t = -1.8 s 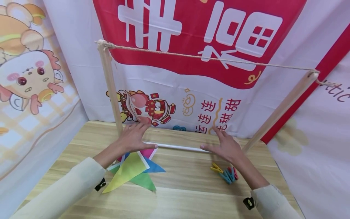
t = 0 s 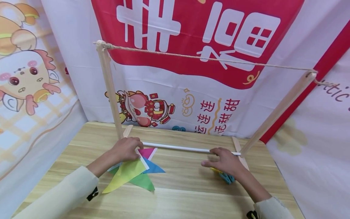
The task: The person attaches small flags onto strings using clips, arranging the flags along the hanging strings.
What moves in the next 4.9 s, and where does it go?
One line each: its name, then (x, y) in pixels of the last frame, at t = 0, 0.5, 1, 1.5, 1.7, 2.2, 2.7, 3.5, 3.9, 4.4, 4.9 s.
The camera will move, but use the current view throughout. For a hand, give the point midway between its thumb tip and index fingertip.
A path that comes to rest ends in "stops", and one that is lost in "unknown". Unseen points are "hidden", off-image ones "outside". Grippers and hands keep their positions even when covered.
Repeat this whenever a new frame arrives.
yellow triangular flag: (129, 170) (129, 170) (129, 170) (128, 171) (128, 171) (127, 170) (126, 170) (128, 171) (130, 169) (136, 165) (143, 158)
yellow clothespin: (216, 170) (216, 170) (216, 170) (214, 166) (215, 166) (214, 166) (213, 164) (212, 158) stops
left hand: (139, 153) (138, 156) (138, 158) (138, 158) (138, 158) (138, 158) (136, 159) (134, 158) (132, 154) (136, 150) (139, 143)
right hand: (203, 157) (204, 163) (208, 169) (206, 168) (206, 168) (206, 168) (206, 166) (205, 158) stops

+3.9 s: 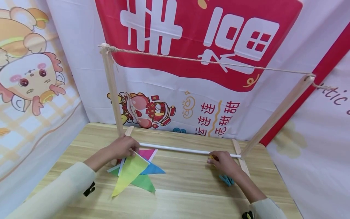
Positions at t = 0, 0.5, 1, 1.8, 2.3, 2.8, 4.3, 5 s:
yellow triangular flag: (131, 169) (137, 165) (144, 159) (147, 152) (150, 143) (150, 138) (150, 123) (150, 118)
yellow clothespin: (212, 158) (211, 158) (212, 158) (212, 154) (211, 148) (209, 141) (205, 124) (204, 117)
left hand: (133, 155) (137, 151) (141, 144) (141, 138) (142, 131) (142, 125) (141, 110) (140, 103)
right hand: (205, 157) (204, 158) (204, 158) (204, 154) (203, 148) (202, 142) (197, 125) (196, 119)

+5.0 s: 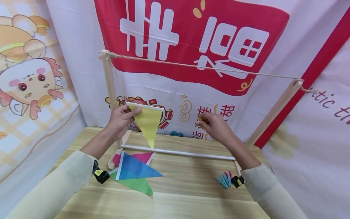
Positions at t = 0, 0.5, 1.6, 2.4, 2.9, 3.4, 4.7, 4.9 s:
yellow triangular flag: (148, 120) (150, 117) (152, 108) (152, 102) (151, 99) (153, 95) (151, 86) (150, 86)
yellow clothespin: (200, 120) (200, 116) (198, 109) (194, 101) (192, 98) (191, 95) (184, 83) (182, 82)
left hand: (138, 107) (140, 103) (141, 92) (141, 85) (140, 82) (140, 76) (137, 66) (135, 66)
right hand: (193, 121) (192, 117) (188, 106) (185, 102) (183, 99) (181, 95) (174, 82) (173, 80)

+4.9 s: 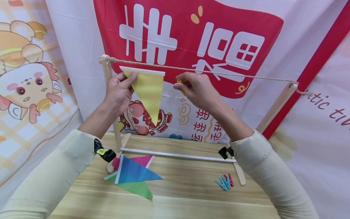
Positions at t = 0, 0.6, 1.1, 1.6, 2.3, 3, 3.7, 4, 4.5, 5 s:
yellow triangular flag: (149, 89) (145, 86) stops
yellow clothespin: (181, 86) (175, 81) (170, 78) (162, 72) (155, 57) (143, 56) (139, 59) stops
left hand: (134, 70) (130, 66) (128, 65) stops
right hand: (171, 84) (165, 79) (161, 72) (154, 65) (149, 47) (137, 44) (133, 49) (132, 51) stops

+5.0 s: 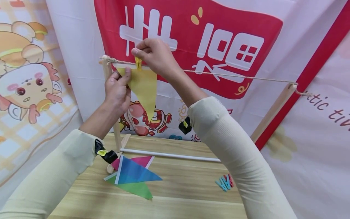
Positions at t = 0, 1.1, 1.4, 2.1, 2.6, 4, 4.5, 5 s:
left hand: (127, 65) (135, 78) (137, 81) (131, 79) (133, 82) (134, 92) (136, 96) (137, 101)
right hand: (131, 54) (151, 57) (150, 59) (153, 67) (156, 77) (175, 98) (182, 107) (190, 115)

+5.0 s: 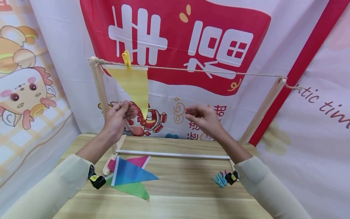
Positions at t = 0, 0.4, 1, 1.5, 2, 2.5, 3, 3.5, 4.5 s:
left hand: (129, 102) (129, 109) (129, 119) (131, 128) (132, 136) (132, 143) (128, 149) (125, 158) (115, 165)
right hand: (182, 113) (187, 121) (192, 130) (196, 137) (197, 146) (200, 152) (204, 159) (207, 168) (209, 177)

